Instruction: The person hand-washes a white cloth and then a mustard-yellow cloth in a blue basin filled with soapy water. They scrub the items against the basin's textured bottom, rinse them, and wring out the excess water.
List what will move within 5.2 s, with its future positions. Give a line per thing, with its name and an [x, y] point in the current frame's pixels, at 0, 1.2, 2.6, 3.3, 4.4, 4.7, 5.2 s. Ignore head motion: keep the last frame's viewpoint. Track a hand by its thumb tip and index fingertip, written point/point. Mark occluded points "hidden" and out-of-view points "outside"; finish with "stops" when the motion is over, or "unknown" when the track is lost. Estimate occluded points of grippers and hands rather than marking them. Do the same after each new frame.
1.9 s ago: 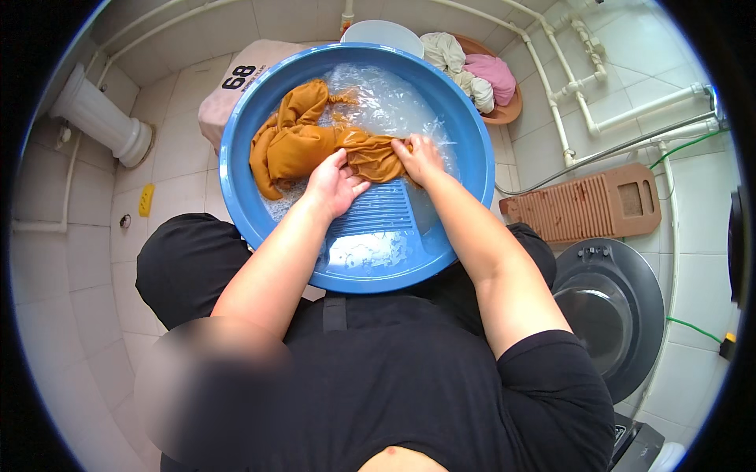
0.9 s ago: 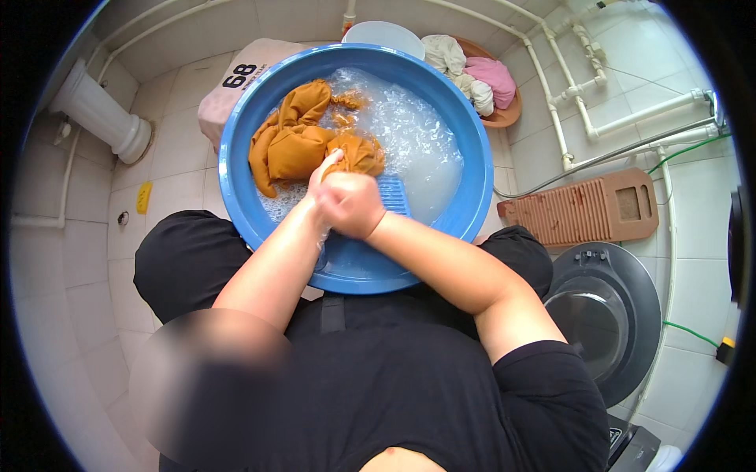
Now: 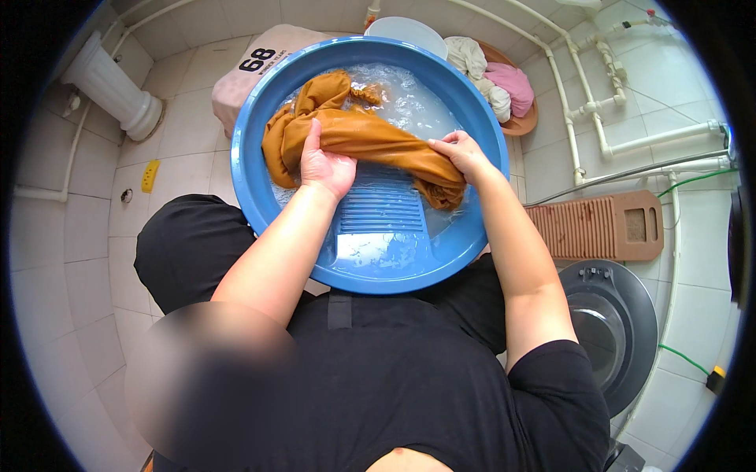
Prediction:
mustard-yellow trousers: [352, 137] [317, 130] [329, 133] [353, 157] [391, 147] [388, 161] [377, 162]
left hand: [315, 119]/[335, 111] [333, 145]/[358, 142] [354, 141]/[378, 144] [394, 184]/[419, 187] [344, 154]/[339, 154] [348, 153]/[325, 139] [335, 139]/[307, 131]
right hand: [432, 141]/[440, 145] [330, 178]/[341, 174] [365, 137]/[371, 140] [383, 139]/[375, 171] [410, 145]/[411, 136] [420, 169]/[437, 161] [369, 120]/[386, 108]

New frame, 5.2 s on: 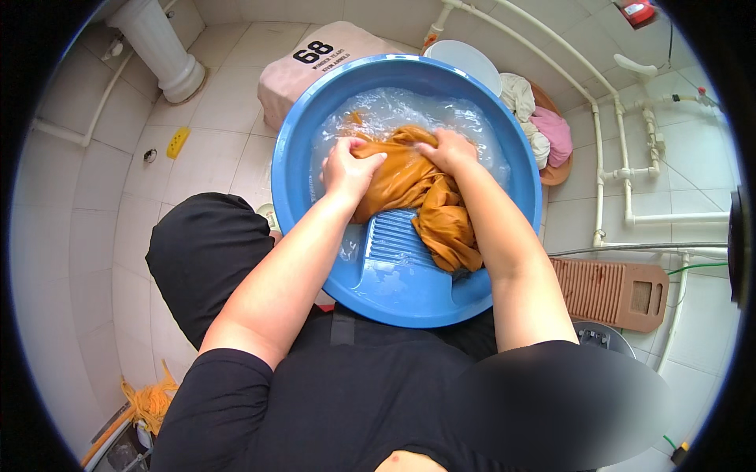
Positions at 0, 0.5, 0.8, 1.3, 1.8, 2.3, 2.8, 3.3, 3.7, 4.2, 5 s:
mustard-yellow trousers: [416, 189] [444, 200] [430, 197] [435, 178] [444, 183] [413, 175] [433, 181] [435, 180] [409, 169] [426, 173] [435, 166]
left hand: [381, 158]/[354, 142] [397, 169]/[391, 169] [391, 171]/[374, 152] [340, 127]/[374, 132] [357, 141]/[377, 146] [339, 151]/[330, 147] [338, 127]/[361, 137] [342, 140]/[364, 145] [339, 141]/[341, 140] [335, 142]/[361, 138] [337, 138]/[343, 135]
right hand: [417, 145]/[434, 135] [475, 178]/[493, 176] [379, 143]/[388, 129] [365, 156]/[366, 142] [362, 144]/[369, 152] [376, 140]/[390, 133] [345, 168]/[351, 165] [341, 159]/[350, 163] [376, 138]/[383, 132] [354, 155]/[362, 156] [376, 150]/[383, 135]

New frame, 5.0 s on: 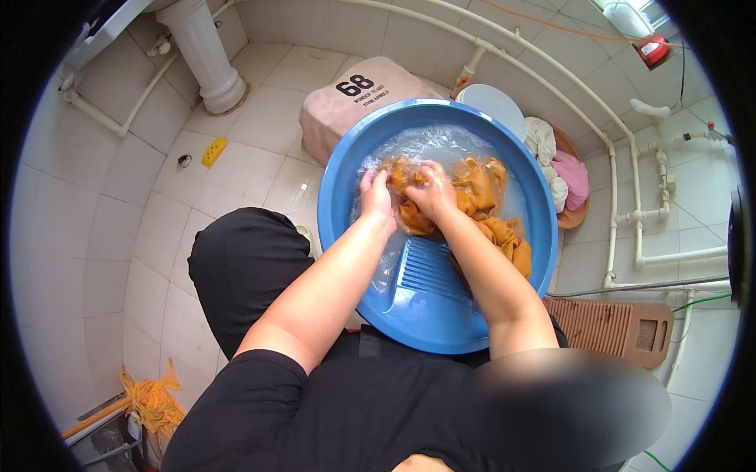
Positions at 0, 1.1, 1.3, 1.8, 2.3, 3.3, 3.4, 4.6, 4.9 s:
mustard-yellow trousers: [463, 206] [453, 225] [452, 232] [442, 230] [443, 217] [451, 222] [445, 218] [463, 225] [443, 215]
left hand: [377, 172]/[381, 170] [425, 207]/[417, 216] [407, 227]/[398, 214] [425, 207]/[423, 199] [383, 165]/[384, 168] [393, 173]/[420, 179] [386, 173]/[410, 178] [392, 186]/[417, 187] [389, 177]/[413, 179]
right hand: [411, 188]/[418, 173] [448, 172]/[452, 168] [475, 199]/[484, 196] [444, 191]/[449, 178] [433, 187]/[443, 179] [429, 157]/[438, 163] [434, 154]/[441, 159] [398, 206]/[407, 201] [423, 161]/[437, 157]

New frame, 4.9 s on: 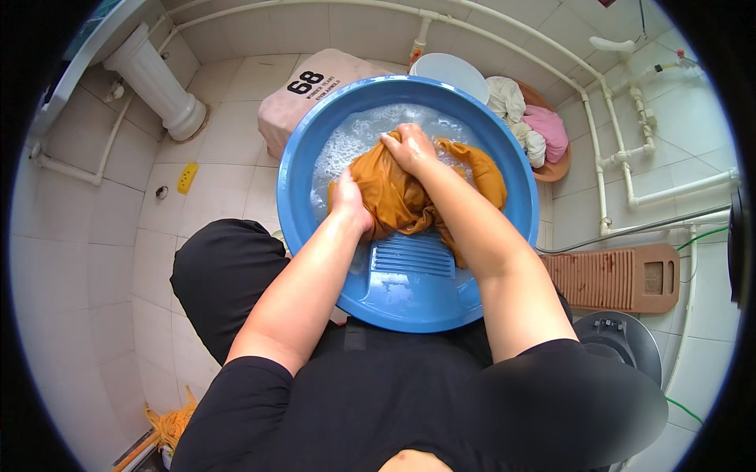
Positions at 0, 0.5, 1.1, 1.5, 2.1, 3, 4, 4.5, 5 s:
mustard-yellow trousers: [411, 191] [406, 196] [422, 198] [420, 205] [416, 225] [401, 214] [404, 215] [415, 239] [411, 226]
left hand: [348, 164]/[374, 161] [332, 158]/[357, 153] [417, 201]/[417, 212] [418, 192]/[406, 169] [407, 205]/[377, 208] [371, 154]/[397, 164] [394, 165]/[405, 165] [389, 218]/[380, 222] [357, 179]/[349, 178]
right hand: [379, 141]/[395, 134] [364, 166]/[367, 154] [435, 157]/[431, 160] [413, 249]/[421, 230] [442, 194]/[442, 184] [419, 175]/[416, 162] [435, 174]/[440, 183] [467, 214]/[481, 214] [475, 203]/[478, 199]

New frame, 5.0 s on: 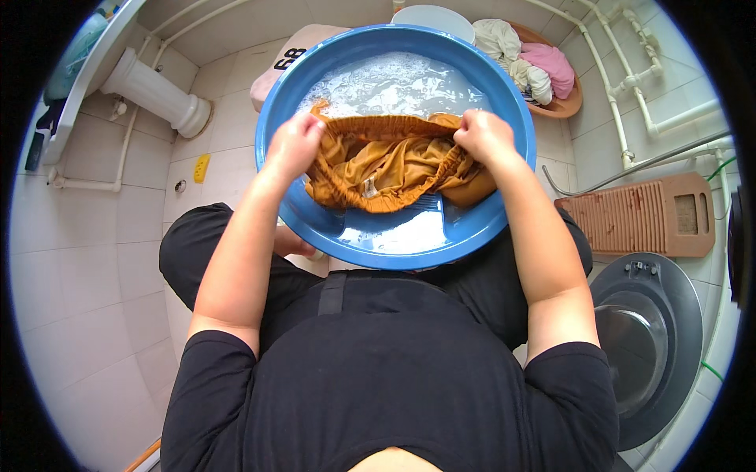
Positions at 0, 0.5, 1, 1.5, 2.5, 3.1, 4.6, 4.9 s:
mustard-yellow trousers: [392, 163] [399, 153] [405, 160] stops
left hand: [325, 125]/[320, 127] [344, 111]/[345, 113] [395, 166]/[400, 156] [366, 158]/[367, 147] [400, 167]/[397, 160] [401, 165]/[398, 156] [386, 177]/[387, 176] [409, 199]/[408, 190]
right hand: [462, 133]/[466, 129] [385, 193]/[381, 179] [431, 172]/[422, 169] [462, 162]/[457, 156] [441, 174]/[445, 171] [430, 169]/[427, 165] [448, 191]/[456, 184] [439, 200]/[439, 186]

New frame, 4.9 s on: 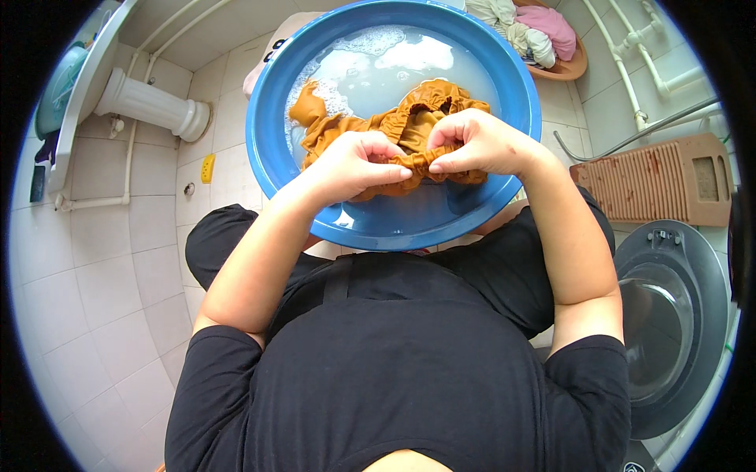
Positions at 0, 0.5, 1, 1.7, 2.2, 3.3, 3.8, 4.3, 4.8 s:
left hand: [404, 175]/[403, 165] [388, 162]/[380, 159] [385, 159]/[383, 157] [380, 167]/[375, 162] [328, 133]/[334, 131] [325, 210]/[329, 200] [331, 196]/[309, 177] [280, 159]/[285, 138] [237, 141]/[240, 133]
right hand: [435, 172]/[436, 157] [450, 156]/[456, 146] [441, 156]/[443, 150] [432, 160]/[434, 154] [447, 150]/[461, 142] [453, 157]/[469, 153] [469, 127]/[469, 116] [509, 82]/[514, 73] [544, 83]/[548, 74]

